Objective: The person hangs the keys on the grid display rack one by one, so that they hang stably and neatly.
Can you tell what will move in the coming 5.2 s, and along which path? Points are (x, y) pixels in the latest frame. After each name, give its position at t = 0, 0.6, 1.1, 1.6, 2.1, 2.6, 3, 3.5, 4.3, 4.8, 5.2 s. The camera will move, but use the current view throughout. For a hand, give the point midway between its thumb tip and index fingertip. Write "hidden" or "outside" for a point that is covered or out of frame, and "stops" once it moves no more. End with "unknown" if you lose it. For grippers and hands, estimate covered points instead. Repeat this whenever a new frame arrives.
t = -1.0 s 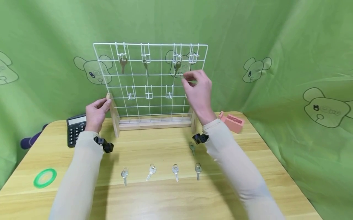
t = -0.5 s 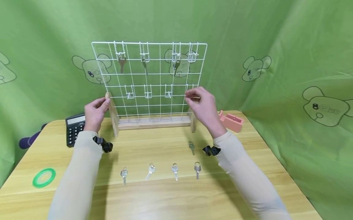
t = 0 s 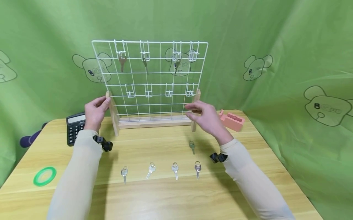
metal key with ring: (192, 146) (192, 146) (192, 146) (192, 146) (193, 146) (194, 147) (195, 145) (193, 141) (191, 135) (190, 126) (191, 119)
right hand: (194, 111) (197, 132) (200, 139) (200, 140) (200, 140) (201, 141) (202, 138) (203, 134) (200, 128) (199, 121) (199, 114)

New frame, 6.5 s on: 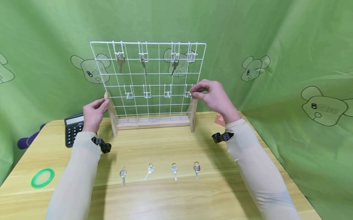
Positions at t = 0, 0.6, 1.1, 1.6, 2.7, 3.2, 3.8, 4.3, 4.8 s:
metal key with ring: (191, 100) (195, 85) (198, 70) (198, 62) (192, 62) stops
right hand: (200, 94) (204, 79) (207, 64) (209, 55) (208, 70) (196, 102) (175, 127) (157, 141) (144, 154)

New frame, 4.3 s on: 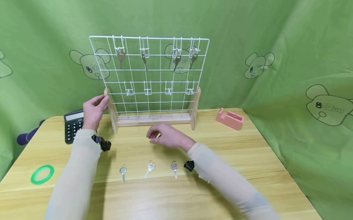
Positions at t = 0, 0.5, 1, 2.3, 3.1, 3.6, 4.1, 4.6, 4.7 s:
metal key with ring: (123, 172) (123, 172) (123, 172) (124, 172) (124, 168) (126, 159) (126, 149) (126, 135) (126, 133)
right hand: (158, 139) (144, 152) (136, 160) (137, 164) (133, 158) (134, 152) (133, 142) (134, 129) (135, 127)

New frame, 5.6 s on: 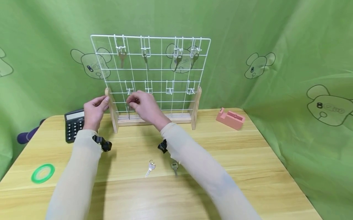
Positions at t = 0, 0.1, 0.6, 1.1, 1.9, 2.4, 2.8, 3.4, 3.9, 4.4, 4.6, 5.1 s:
metal key with ring: (129, 110) (129, 107) (129, 100) (131, 99) stops
right hand: (138, 104) (138, 102) (138, 95) (139, 95) (140, 107) (146, 118) (147, 129) (157, 140) (161, 150) (161, 159) stops

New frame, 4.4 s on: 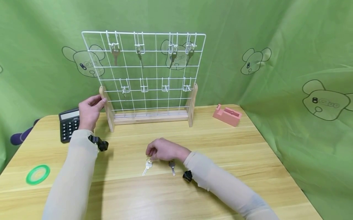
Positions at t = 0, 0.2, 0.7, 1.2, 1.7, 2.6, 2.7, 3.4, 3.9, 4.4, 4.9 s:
metal key with ring: (148, 166) (148, 166) (149, 166) (148, 165) (150, 157) (149, 141) (149, 140) (150, 131) (148, 122) (149, 116) (146, 109)
right hand: (158, 157) (157, 158) (158, 158) (157, 156) (158, 150) (158, 134) (157, 134) (158, 124) (157, 116) (156, 109) (155, 101)

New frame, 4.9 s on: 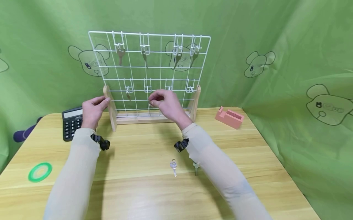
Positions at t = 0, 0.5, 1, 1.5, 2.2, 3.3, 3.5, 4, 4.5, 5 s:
metal key with ring: (149, 109) (148, 103) (149, 99) (148, 96) stops
left hand: (118, 97) (118, 97) (118, 97) (118, 97) (115, 89) stops
right hand: (159, 101) (158, 95) (158, 93) (159, 99) (166, 114) (180, 148) (183, 154) (182, 160) stops

